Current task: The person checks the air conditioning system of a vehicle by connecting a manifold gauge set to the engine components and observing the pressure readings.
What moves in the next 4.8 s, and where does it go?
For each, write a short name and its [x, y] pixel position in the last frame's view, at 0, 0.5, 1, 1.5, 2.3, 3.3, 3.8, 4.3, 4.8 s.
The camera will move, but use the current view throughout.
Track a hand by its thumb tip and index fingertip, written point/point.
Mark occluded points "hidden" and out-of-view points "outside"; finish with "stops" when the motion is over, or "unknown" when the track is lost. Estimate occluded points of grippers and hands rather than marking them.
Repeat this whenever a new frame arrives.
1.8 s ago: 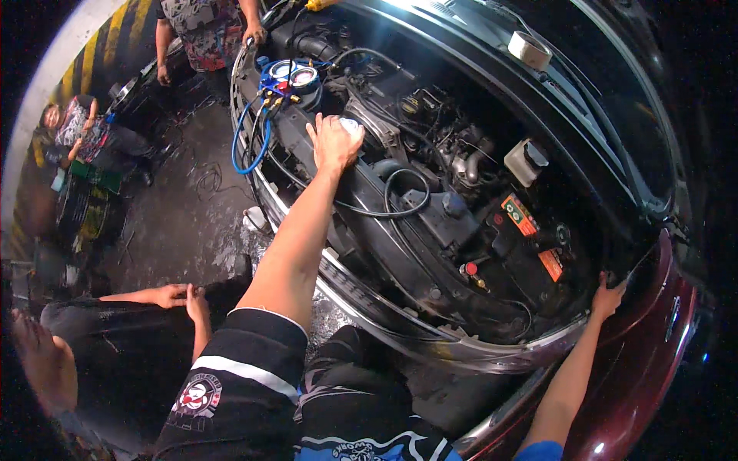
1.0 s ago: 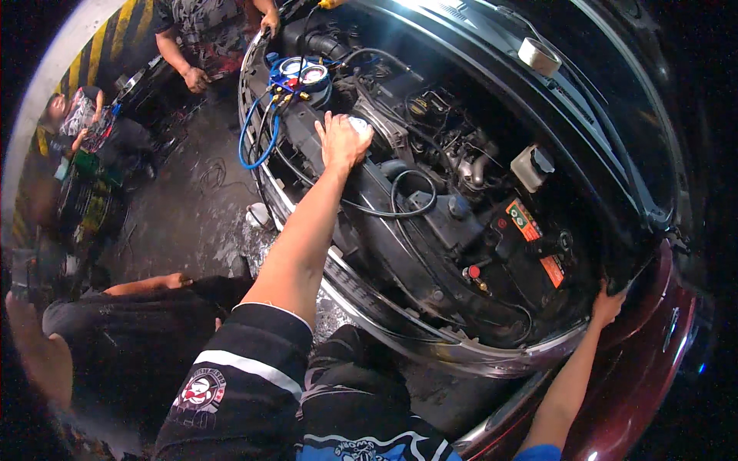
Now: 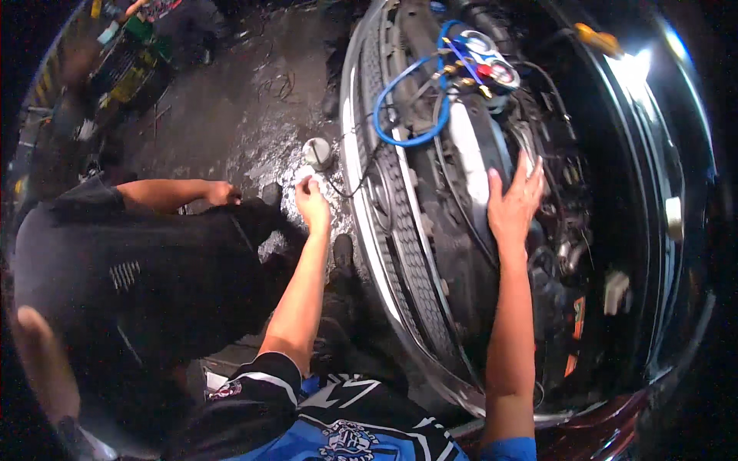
black hose with small red end fitting: [355, 189] [352, 220] [351, 231] [304, 195] [301, 203] [306, 214] [302, 194] [285, 219] [315, 224]
left hand: [312, 175]/[312, 173] [327, 176]/[318, 193] [311, 160]/[315, 162] [273, 142]/[279, 143] [235, 140]/[239, 141] [241, 127]/[245, 129] [251, 93]/[249, 75] [258, 126]/[256, 131] [285, 117]/[279, 103]
right hand: [497, 171]/[526, 150] [501, 185]/[523, 164] [502, 186]/[525, 168] unknown

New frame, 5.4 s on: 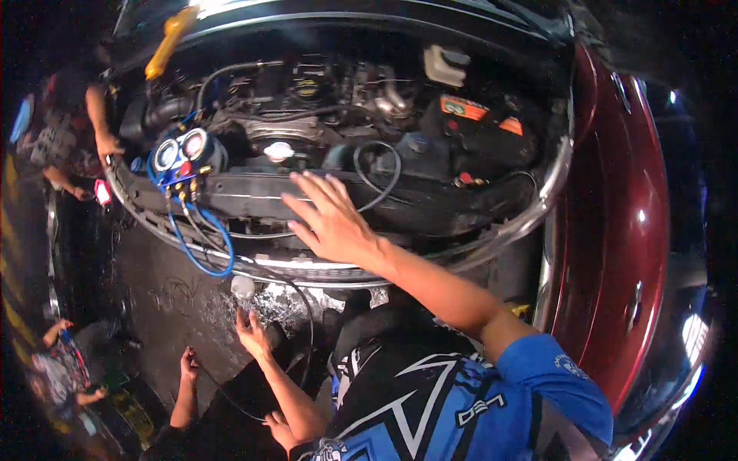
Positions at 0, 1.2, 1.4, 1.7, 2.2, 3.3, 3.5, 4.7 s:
looped black hose with red-knob coupler: [375, 201] [429, 206] [448, 256] [419, 288] [506, 282] stops
left hand: [252, 310]/[238, 305] [367, 206]/[355, 197] [366, 259]/[349, 260] [356, 292]/[339, 295] [355, 245]/[341, 233] [361, 171]/[349, 173] [361, 167]/[342, 173] [359, 154]/[352, 167]
right hand: [298, 222]/[294, 194] [516, 189]/[528, 173] [515, 190]/[528, 174] [516, 188]/[528, 173] [540, 157]/[553, 148] [542, 173]/[545, 157] [537, 175]/[541, 156] [460, 181]/[459, 179]

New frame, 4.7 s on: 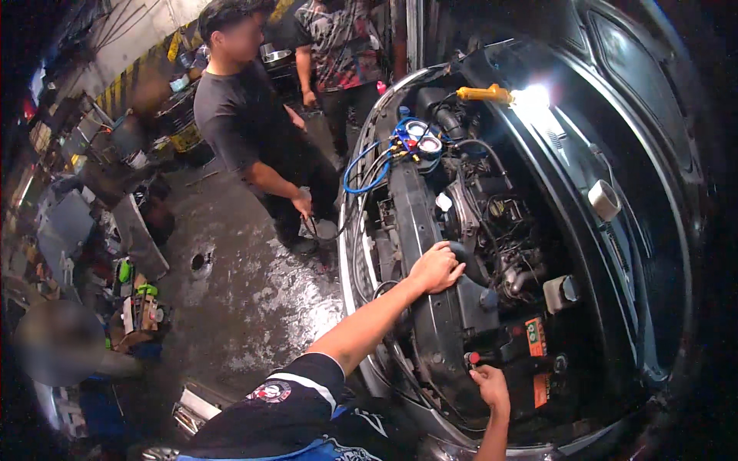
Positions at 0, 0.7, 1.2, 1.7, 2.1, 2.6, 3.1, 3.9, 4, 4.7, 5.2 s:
left hand: [464, 264]/[452, 266] [462, 263]/[449, 264] [461, 264]/[452, 266] [464, 264]/[455, 264] [469, 271]/[460, 266] [467, 269]/[459, 264] [468, 271]/[458, 269] [475, 268]/[459, 262] [469, 252]/[461, 238] [450, 225]/[432, 195] [448, 224]/[433, 193]
right hand: [471, 370]/[473, 371] [490, 349]/[491, 348] [548, 444]/[561, 444] [564, 435]/[575, 448] [569, 437]/[575, 452] stops

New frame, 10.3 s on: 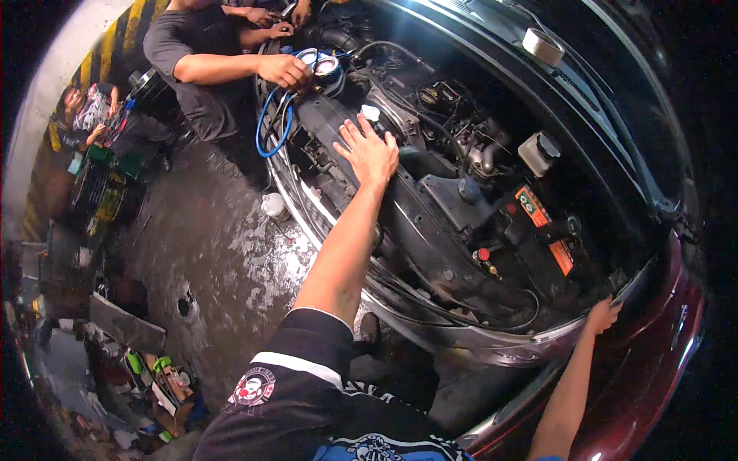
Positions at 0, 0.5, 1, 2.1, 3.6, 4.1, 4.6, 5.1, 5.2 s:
left hand: [387, 132]/[356, 113] [386, 131]/[356, 113] [385, 132]/[356, 113] [383, 130]/[353, 110] [369, 131]/[336, 110] [372, 133]/[338, 114] [379, 134]/[346, 119] stops
right hand: [612, 291]/[623, 297] [611, 291]/[622, 299] [611, 292]/[620, 301] [610, 292]/[621, 302] [606, 302]/[617, 305] stops

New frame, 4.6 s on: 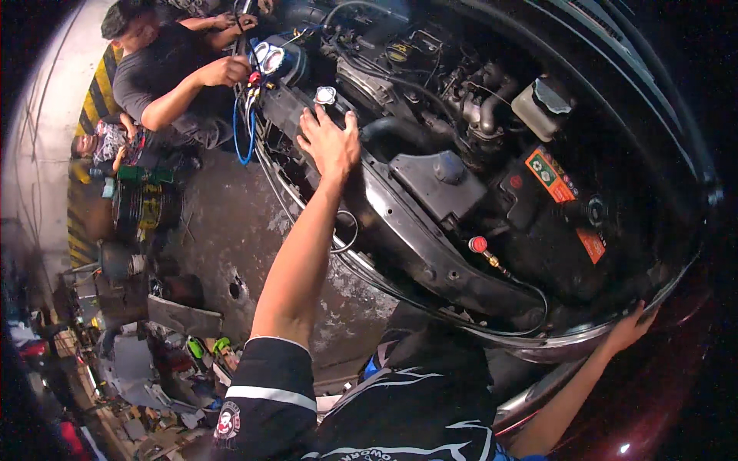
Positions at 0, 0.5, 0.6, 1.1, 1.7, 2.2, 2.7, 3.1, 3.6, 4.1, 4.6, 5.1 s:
left hand: [350, 111]/[313, 103] [349, 110]/[310, 99] [349, 109]/[310, 99] [345, 108]/[310, 99] [341, 105]/[308, 98] [336, 104]/[307, 98] [333, 106]/[304, 96] [326, 108]/[301, 100] [330, 108]/[303, 100] [334, 110]/[304, 105] [346, 109]/[315, 103] [349, 107]/[315, 97]
right hand: [644, 299]/[654, 300] [644, 298]/[656, 302] [643, 298]/[655, 301] [644, 298]/[655, 302] [643, 298]/[654, 303] [642, 299]/[653, 306] [642, 302]/[654, 306] [641, 305]/[654, 308] [640, 304]/[653, 307] [641, 306]/[653, 307] [643, 294]/[655, 299] [660, 267]/[669, 287]

